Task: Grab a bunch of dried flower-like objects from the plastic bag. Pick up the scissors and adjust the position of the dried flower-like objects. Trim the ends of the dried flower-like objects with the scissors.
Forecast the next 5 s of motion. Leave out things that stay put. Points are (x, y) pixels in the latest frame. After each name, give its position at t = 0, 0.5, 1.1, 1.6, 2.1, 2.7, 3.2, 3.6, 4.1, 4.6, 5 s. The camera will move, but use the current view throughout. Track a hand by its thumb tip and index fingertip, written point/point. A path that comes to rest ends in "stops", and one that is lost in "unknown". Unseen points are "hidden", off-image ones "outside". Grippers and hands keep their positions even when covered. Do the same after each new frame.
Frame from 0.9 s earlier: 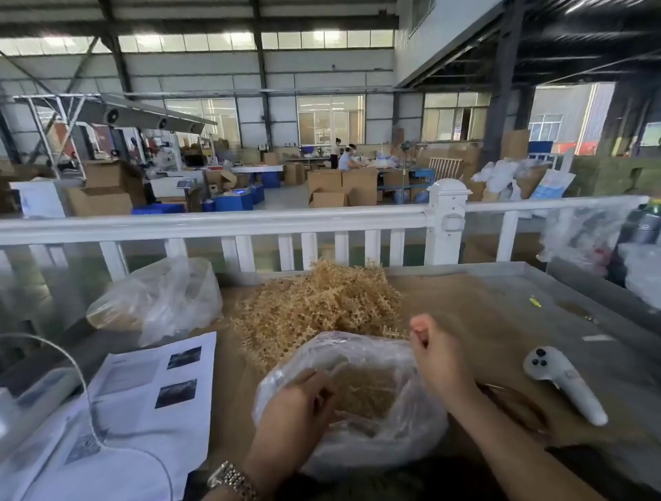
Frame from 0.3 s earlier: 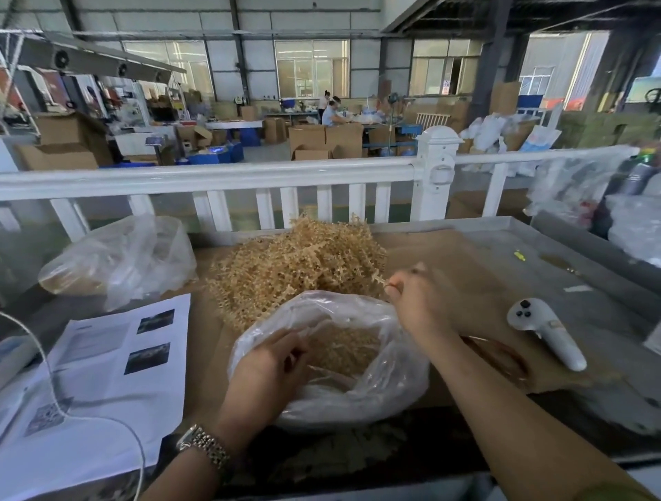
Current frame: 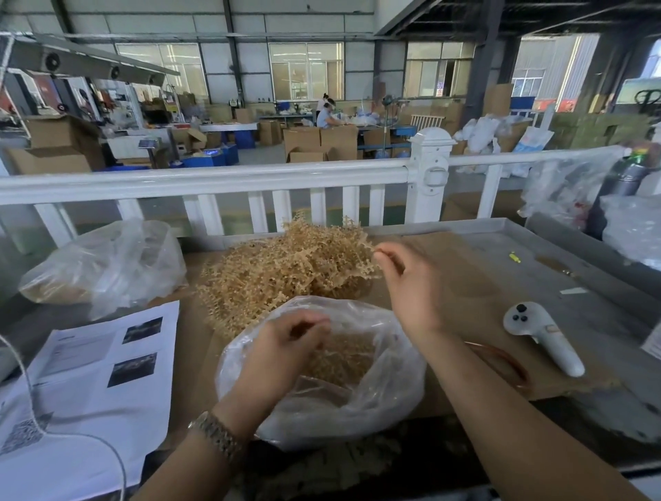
red-handled scissors: (487, 364) (487, 364) (457, 352) (400, 287) (353, 302) (372, 315) (375, 303) (362, 306) (368, 306) (363, 331) (352, 344)
small bunch of tan dried flower sprigs: hidden (317, 287) (312, 300) (296, 305) (297, 320) (297, 325) (284, 332) (293, 318) (289, 310) (277, 311) (264, 312)
left hand: (330, 323)/(332, 326) (323, 289)/(332, 291) (327, 290)/(327, 296) (321, 298)/(317, 299) (328, 317)/(322, 327) (328, 315)/(321, 312) (327, 324)/(329, 305) (332, 322)/(330, 316) (333, 308)/(334, 308) (315, 310)/(311, 306) (307, 298)/(305, 301)
right hand: (380, 254)/(379, 250) (378, 313)/(372, 289) (459, 367)/(479, 374) (377, 287)/(382, 301) (322, 325)/(330, 319) (334, 322)/(350, 322) (331, 321)/(350, 314) (330, 327)/(348, 317) (334, 330)/(352, 316) (349, 323)/(357, 358) (363, 312)/(355, 378)

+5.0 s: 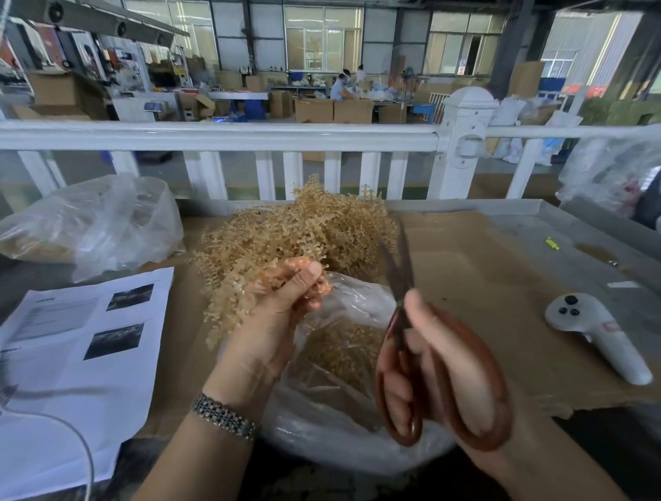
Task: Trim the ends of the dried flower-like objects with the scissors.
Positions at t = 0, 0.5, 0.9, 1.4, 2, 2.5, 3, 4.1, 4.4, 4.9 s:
red-handled scissors: (418, 341) (401, 383) (396, 385) (388, 390) (387, 391) (388, 389) (384, 392) (384, 397) (387, 393) (401, 393)
small bunch of tan dried flower sprigs: (268, 284) (275, 289) (276, 291) (277, 295) stops
left hand: (323, 271)/(320, 274) (327, 276)/(324, 277) (331, 279)/(324, 280) (330, 281)/(326, 282) (329, 280)/(317, 277) (328, 283)/(322, 280) (328, 284)/(321, 281) (330, 284)/(326, 283) stops
right hand: (401, 292)/(383, 375) (373, 377)/(371, 445) (365, 375)/(384, 446) (362, 387)/(391, 440) (355, 387)/(391, 445) (360, 391)/(384, 445) (361, 392)/(359, 428) (361, 400)/(379, 436) (361, 396)/(387, 427) (368, 392)/(400, 445)

